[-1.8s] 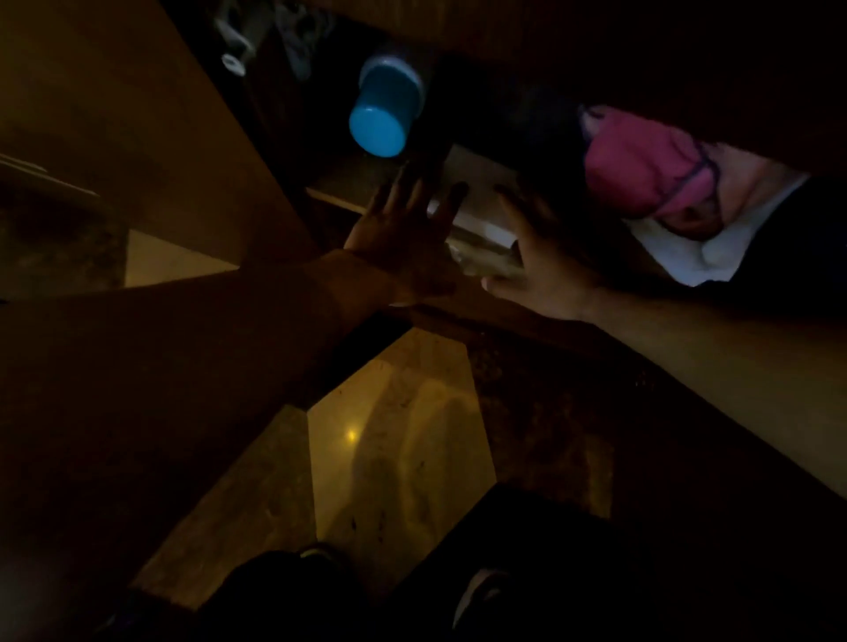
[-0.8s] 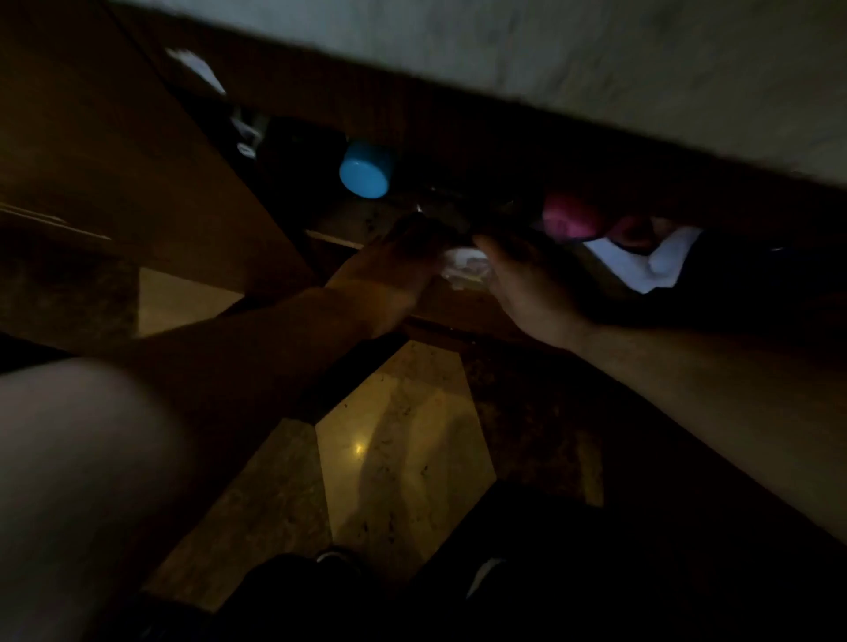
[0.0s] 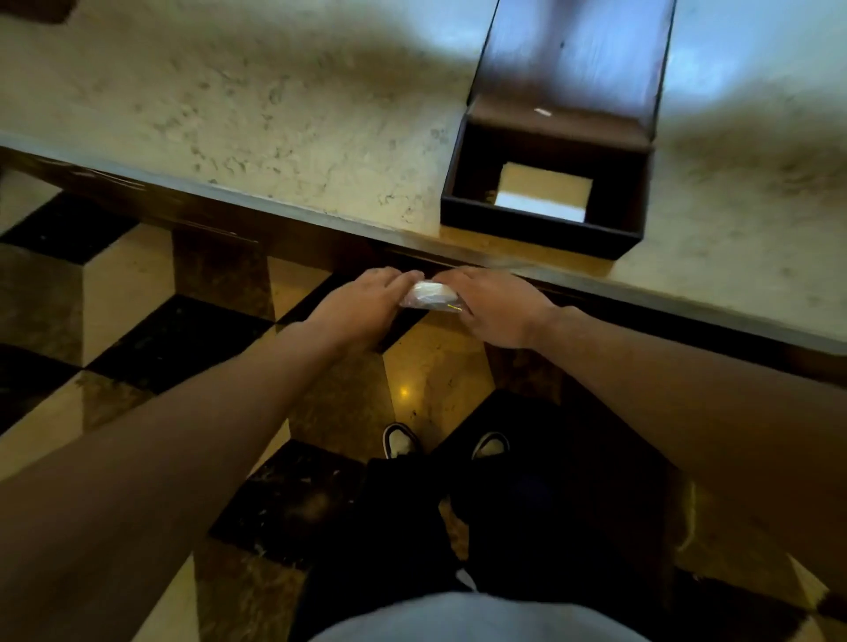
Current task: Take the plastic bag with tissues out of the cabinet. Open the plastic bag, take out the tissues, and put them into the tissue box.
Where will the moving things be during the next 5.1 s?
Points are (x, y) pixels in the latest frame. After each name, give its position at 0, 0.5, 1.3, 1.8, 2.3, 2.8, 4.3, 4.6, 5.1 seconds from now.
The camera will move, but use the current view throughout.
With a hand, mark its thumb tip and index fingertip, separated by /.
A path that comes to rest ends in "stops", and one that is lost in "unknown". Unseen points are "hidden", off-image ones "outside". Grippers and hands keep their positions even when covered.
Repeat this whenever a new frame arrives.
clear plastic zip bag: (431, 295) (507, 249) (447, 116) (410, 59) (418, 62) (419, 60) (424, 82) stops
stack of white tissues: (431, 293) (502, 245) (427, 138) (402, 75) (420, 74) (419, 76) stops
left hand: (398, 310)/(417, 268) (463, 239)/(468, 228) (396, 119)/(394, 133) (373, 92)/(366, 98) (412, 20)/(413, 42) (414, 13)/(422, 47) (378, 71)/(353, 90) (381, 57)/(361, 78) (407, 45)/(406, 73)
right hand: (454, 305)/(433, 275) (561, 248)/(535, 234) (475, 23)/(467, 24) (418, 17)/(421, 37) (426, 18)/(418, 21) (414, 31)/(423, 44) (473, 44)/(494, 41) (473, 34)/(496, 33) (430, 55)/(430, 65)

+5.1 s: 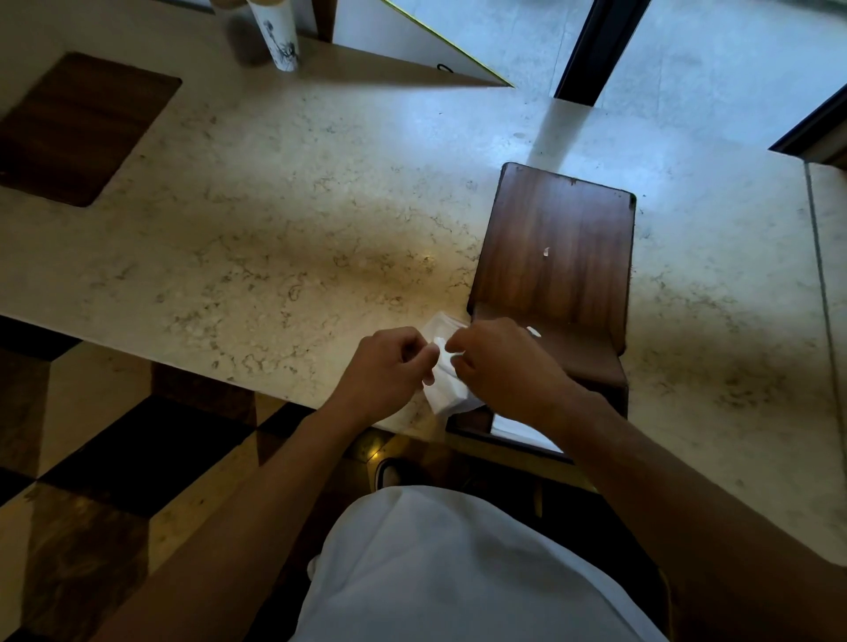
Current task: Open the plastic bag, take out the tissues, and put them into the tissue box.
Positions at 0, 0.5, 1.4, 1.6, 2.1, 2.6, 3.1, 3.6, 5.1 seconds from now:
clear plastic zip bag: (446, 365) (445, 363) (437, 377) (440, 378) (441, 379) (431, 351) (418, 360) stops
stack of white tissues: (446, 375) (441, 369) (437, 381) (440, 382) (453, 373) (511, 330) (541, 302) (526, 326) (542, 412)
left hand: (433, 343)/(431, 364) (411, 355)/(416, 357) (434, 359)/(429, 365) (431, 365)/(431, 366) (418, 387)/(431, 361) (384, 357)/(398, 344) (394, 380)/(392, 369) (399, 356)/(368, 339) (505, 398)/(495, 401)
right hand: (451, 351)/(449, 349) (464, 348)/(474, 350) (446, 378)/(460, 358) (448, 378)/(455, 353) (475, 362)/(480, 367) (541, 319)/(546, 311) (570, 309)/(573, 303) (557, 330)/(559, 323) (571, 411)/(586, 401)

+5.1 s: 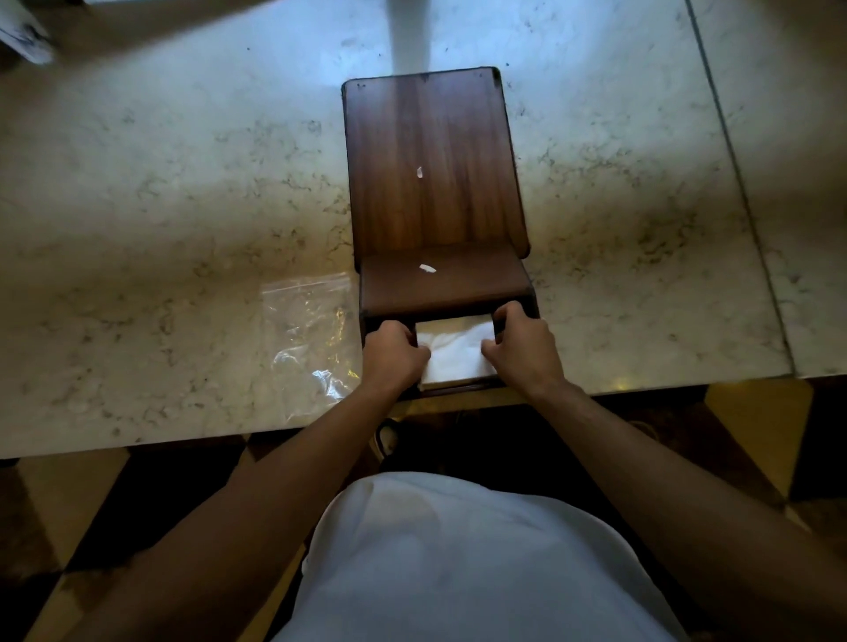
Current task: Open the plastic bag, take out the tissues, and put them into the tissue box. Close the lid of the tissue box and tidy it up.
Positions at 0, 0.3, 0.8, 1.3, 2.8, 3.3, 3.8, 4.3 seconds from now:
dark brown tissue box with hinged lid: (453, 338) (453, 338) (453, 338) (453, 338) (453, 342) (454, 348) (455, 346) (456, 307)
left hand: (420, 348)/(412, 355) (418, 337)/(409, 348) (285, 327)/(293, 333) (273, 348)/(264, 346) (334, 288)/(355, 301) (358, 359)/(363, 347) (373, 334)/(376, 358) (329, 247)/(370, 288)
right hand: (486, 338)/(499, 321) (488, 327)/(501, 310) (342, 328)/(339, 319) (328, 347)/(325, 338) (555, 261)/(539, 281) (541, 325)/(538, 320) (541, 299)/(534, 335) (582, 232)/(542, 282)

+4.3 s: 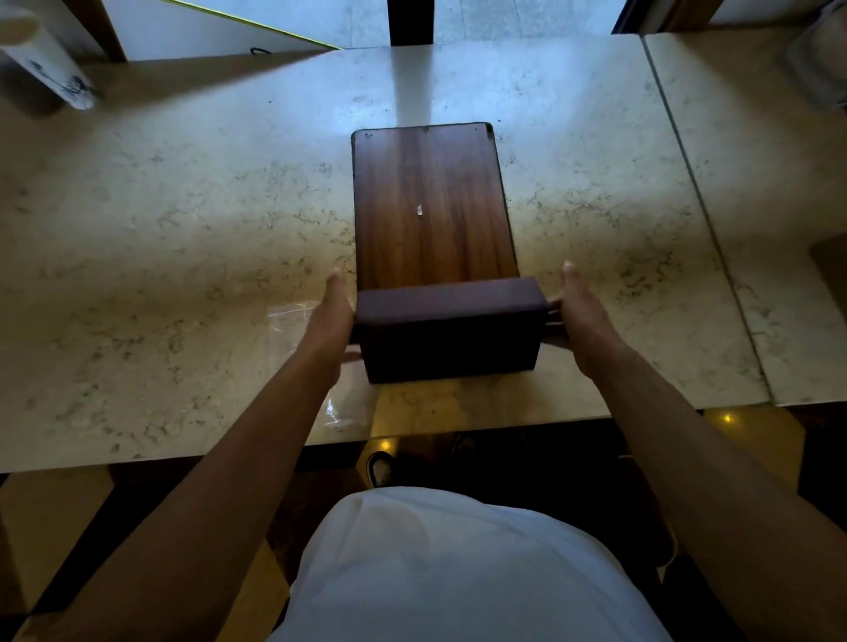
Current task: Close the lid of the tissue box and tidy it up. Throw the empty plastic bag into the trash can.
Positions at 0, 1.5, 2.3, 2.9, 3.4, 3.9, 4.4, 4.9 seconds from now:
clear plastic zip bag: (302, 347) (302, 347) (290, 372) (237, 407) (269, 351) (459, 381) (743, 456) (795, 544)
left hand: (337, 272)/(372, 311) (334, 353)/(330, 339) (288, 379)/(284, 380) (236, 414)/(239, 411) (257, 376)/(266, 363) (419, 336)/(438, 337) (658, 410)/(660, 404) (745, 492)/(752, 493)
right hand: (566, 264)/(531, 309) (446, 322)/(443, 303) (319, 368)/(335, 334) (283, 385)/(286, 394) (337, 336)/(321, 332) (528, 352)/(510, 349) (746, 451)/(779, 430) (790, 570)/(784, 568)

